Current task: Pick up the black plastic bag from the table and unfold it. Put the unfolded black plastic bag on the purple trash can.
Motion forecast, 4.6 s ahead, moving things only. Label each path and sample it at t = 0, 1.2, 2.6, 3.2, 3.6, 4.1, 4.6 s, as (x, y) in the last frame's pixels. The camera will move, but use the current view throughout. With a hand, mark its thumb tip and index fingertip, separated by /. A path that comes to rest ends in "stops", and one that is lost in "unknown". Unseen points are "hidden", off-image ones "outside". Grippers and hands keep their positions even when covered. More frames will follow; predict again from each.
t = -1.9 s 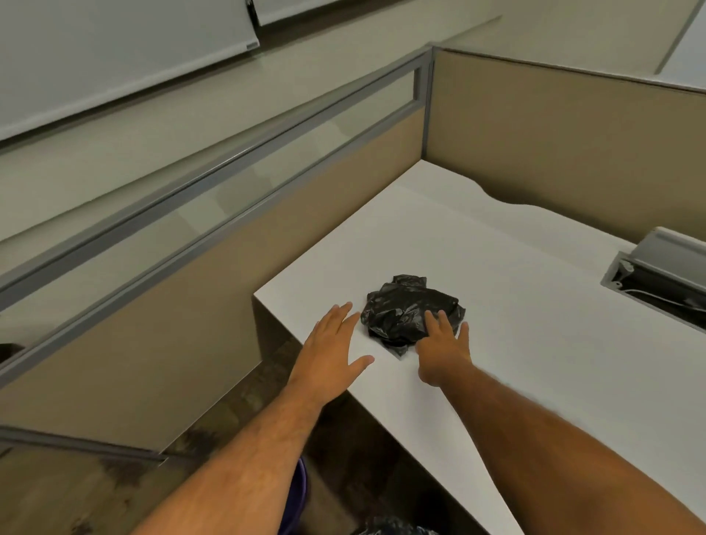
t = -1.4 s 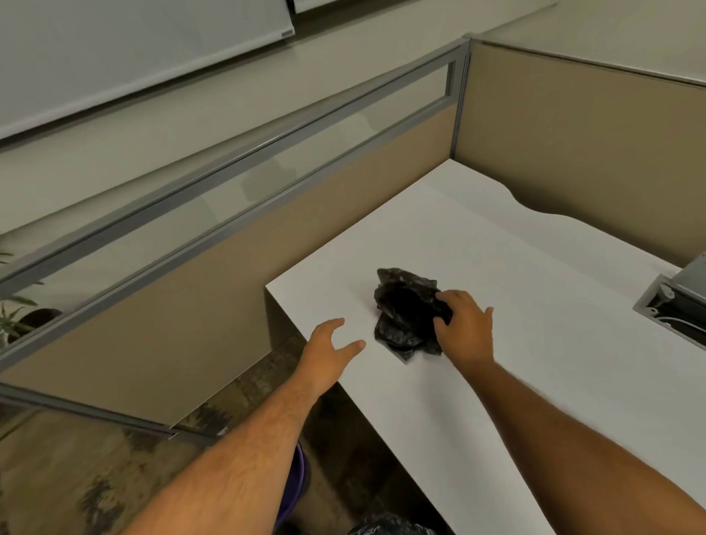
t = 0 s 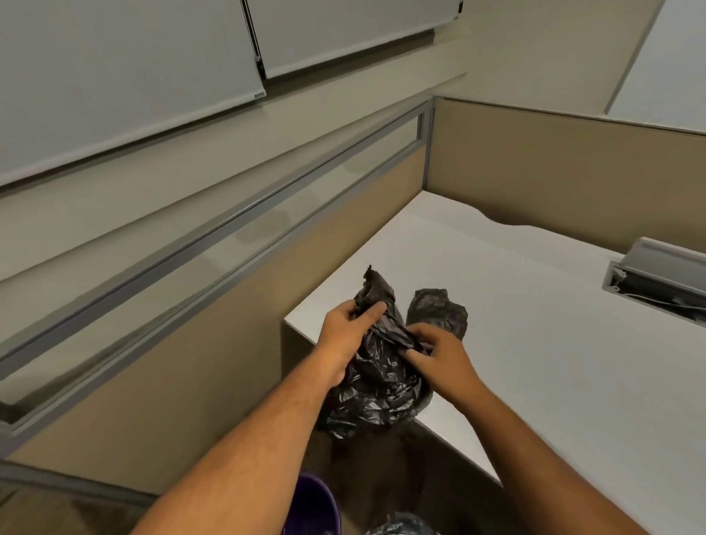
black plastic bag: (375, 370) (356, 451) outside outside outside outside outside
left hand: (385, 304)/(378, 309) (326, 354)/(329, 364) (247, 486)/(288, 495) (153, 511)/(161, 532) (179, 512)/(190, 532) (180, 511)/(197, 521) outside/(259, 484)
right hand: (403, 351)/(397, 335) (396, 447)/(384, 434) outside outside outside outside outside/(411, 520)

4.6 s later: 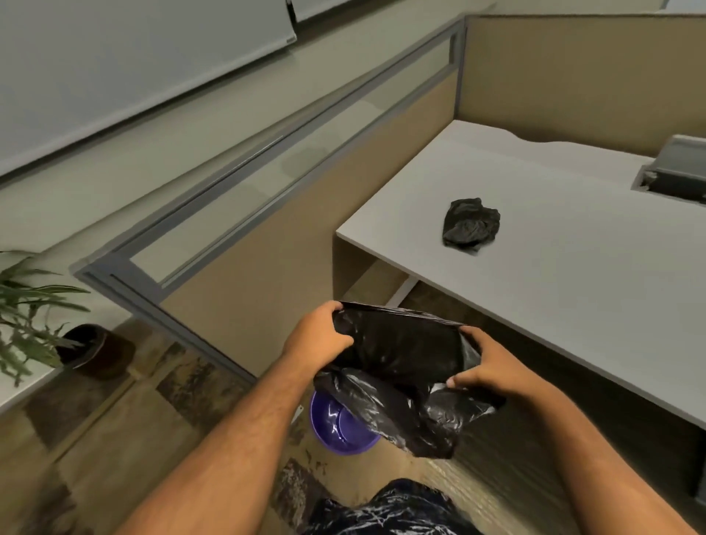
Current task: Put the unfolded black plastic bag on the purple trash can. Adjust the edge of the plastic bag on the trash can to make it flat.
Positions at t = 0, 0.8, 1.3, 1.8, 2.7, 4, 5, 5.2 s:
black plastic bag: (399, 375) (347, 380) (322, 407) (336, 421) (354, 395) (349, 413) stops
left hand: (350, 342)/(343, 307) (300, 345)/(305, 345) (282, 383)/(300, 355) (304, 394)/(316, 371) (323, 388)/(321, 378) (301, 420)/(303, 420) (310, 404)/(306, 402) (311, 420)/(308, 410)
right hand: (449, 388)/(457, 330) (402, 406)/(413, 367) (361, 442)/(387, 417) (376, 442)/(387, 415) (388, 417)/(394, 399) (371, 456)/(370, 449) (368, 439)/(387, 439) (360, 446)/(371, 444)

